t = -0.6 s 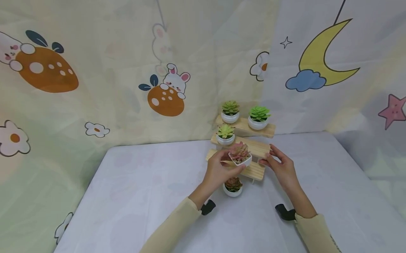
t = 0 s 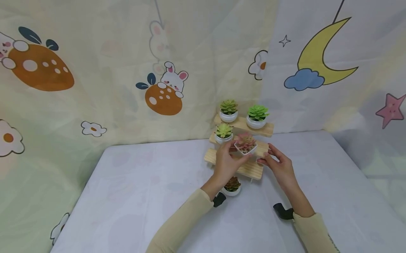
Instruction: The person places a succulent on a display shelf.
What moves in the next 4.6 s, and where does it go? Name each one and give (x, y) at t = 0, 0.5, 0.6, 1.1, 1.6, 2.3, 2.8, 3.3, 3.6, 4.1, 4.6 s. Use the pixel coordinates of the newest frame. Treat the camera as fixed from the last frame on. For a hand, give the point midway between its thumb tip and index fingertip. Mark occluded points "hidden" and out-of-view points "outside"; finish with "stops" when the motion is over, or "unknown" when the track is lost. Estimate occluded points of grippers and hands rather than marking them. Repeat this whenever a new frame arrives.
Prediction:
pink succulent in square white pot: (246, 145) (253, 141) stops
reddish-brown succulent in round white pot: (232, 186) (232, 186) (232, 186) (232, 186) (232, 186) (232, 186) (231, 186) (231, 187) (230, 182) (230, 169) (232, 164)
left hand: (247, 148) (254, 144) (254, 144) (255, 142) (254, 146) (238, 178) (235, 188) (234, 189) (234, 184) (233, 171) (235, 166)

